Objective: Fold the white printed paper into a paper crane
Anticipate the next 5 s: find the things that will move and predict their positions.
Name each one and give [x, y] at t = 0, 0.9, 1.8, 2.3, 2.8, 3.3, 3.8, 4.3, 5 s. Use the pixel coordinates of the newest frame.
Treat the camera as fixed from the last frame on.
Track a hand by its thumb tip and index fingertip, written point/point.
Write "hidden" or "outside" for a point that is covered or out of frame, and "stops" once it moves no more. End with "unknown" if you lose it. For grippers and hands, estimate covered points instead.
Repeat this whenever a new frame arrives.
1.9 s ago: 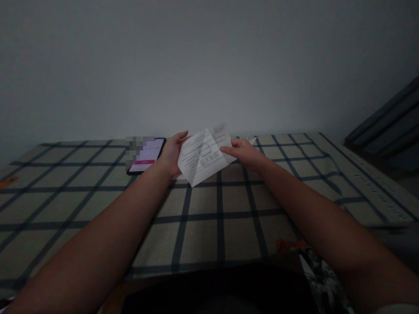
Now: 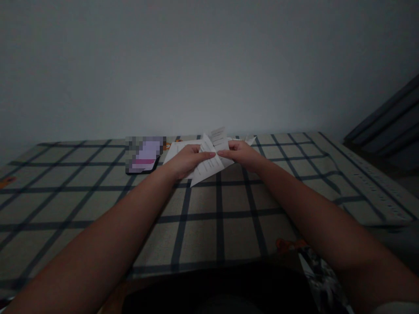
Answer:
white printed paper sheet: [207, 161] [205, 160] [205, 160] [205, 161] [197, 153] [208, 157] [209, 157] [208, 154] [217, 155]
narrow printed paper strip: [220, 139] [220, 138] [230, 144] [223, 140] [238, 127] [230, 143] [228, 139] stops
left hand: [215, 156]/[217, 154] [216, 155]/[217, 152] [214, 151]/[215, 152] [214, 153]/[214, 152] [205, 143]/[205, 142] [213, 157]/[217, 144] [215, 156]/[215, 147] [210, 144]/[209, 146] [213, 148]/[214, 146]
right hand: [218, 155]/[215, 152] [218, 154]/[214, 151] [217, 153]/[216, 153] [218, 152]/[217, 153] [229, 136]/[228, 138] [231, 151]/[231, 132] [219, 148]/[218, 152] [217, 153]/[221, 158] [221, 144]/[220, 143]

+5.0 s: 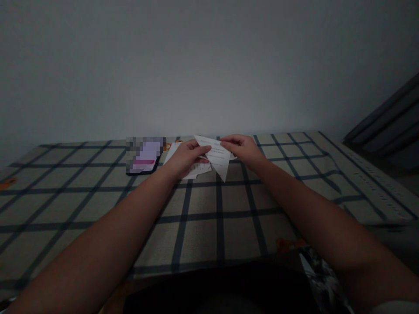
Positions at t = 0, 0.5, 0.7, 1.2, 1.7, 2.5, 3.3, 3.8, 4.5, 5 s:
white printed paper sheet: [217, 155] [218, 164] [222, 164] [221, 160] [224, 154] [213, 136] [216, 151] [211, 164] [211, 169] [214, 173]
left hand: [212, 148]/[213, 146] [213, 149]/[212, 148] [214, 152]/[212, 152] [211, 149]/[210, 151] [206, 145]/[206, 149] [196, 135]/[193, 136] [212, 149]/[209, 134] [216, 155]/[212, 156] [216, 154]/[214, 158] [218, 156]/[217, 160]
right hand: [220, 144]/[220, 143] [218, 150]/[219, 154] [219, 150]/[221, 154] [220, 145]/[222, 152] [225, 139]/[228, 146] [226, 133]/[226, 133] [222, 151]/[227, 157] [221, 155]/[221, 156] stops

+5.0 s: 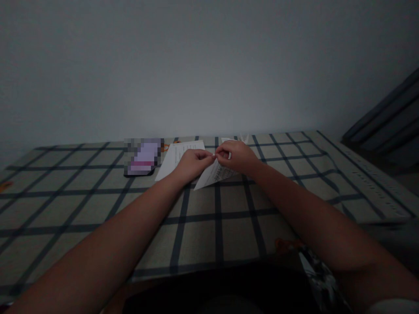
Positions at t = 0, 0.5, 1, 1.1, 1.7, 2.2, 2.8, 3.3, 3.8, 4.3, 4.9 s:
left hand: [216, 157]/[216, 161] [216, 158]/[215, 163] [215, 157]/[214, 161] [214, 156]/[213, 160] [215, 157]/[214, 162] [212, 156]/[211, 160] [214, 157]/[212, 162] [210, 153]/[211, 156] [214, 156]/[210, 165] [215, 158]/[210, 167] [213, 157]/[206, 165]

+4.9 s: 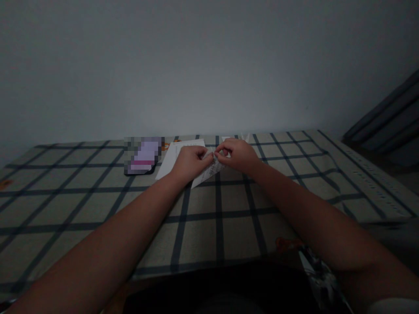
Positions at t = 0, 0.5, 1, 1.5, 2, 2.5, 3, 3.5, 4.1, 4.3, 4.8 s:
left hand: [213, 155]/[207, 164] [215, 157]/[206, 167] [212, 154]/[206, 162] [214, 156]/[213, 160] [215, 159]/[212, 165] [214, 158]/[212, 163] [214, 157]/[212, 161] [214, 155]/[214, 156] [215, 159]/[216, 161] [215, 157]/[214, 159] [215, 158]/[214, 158]

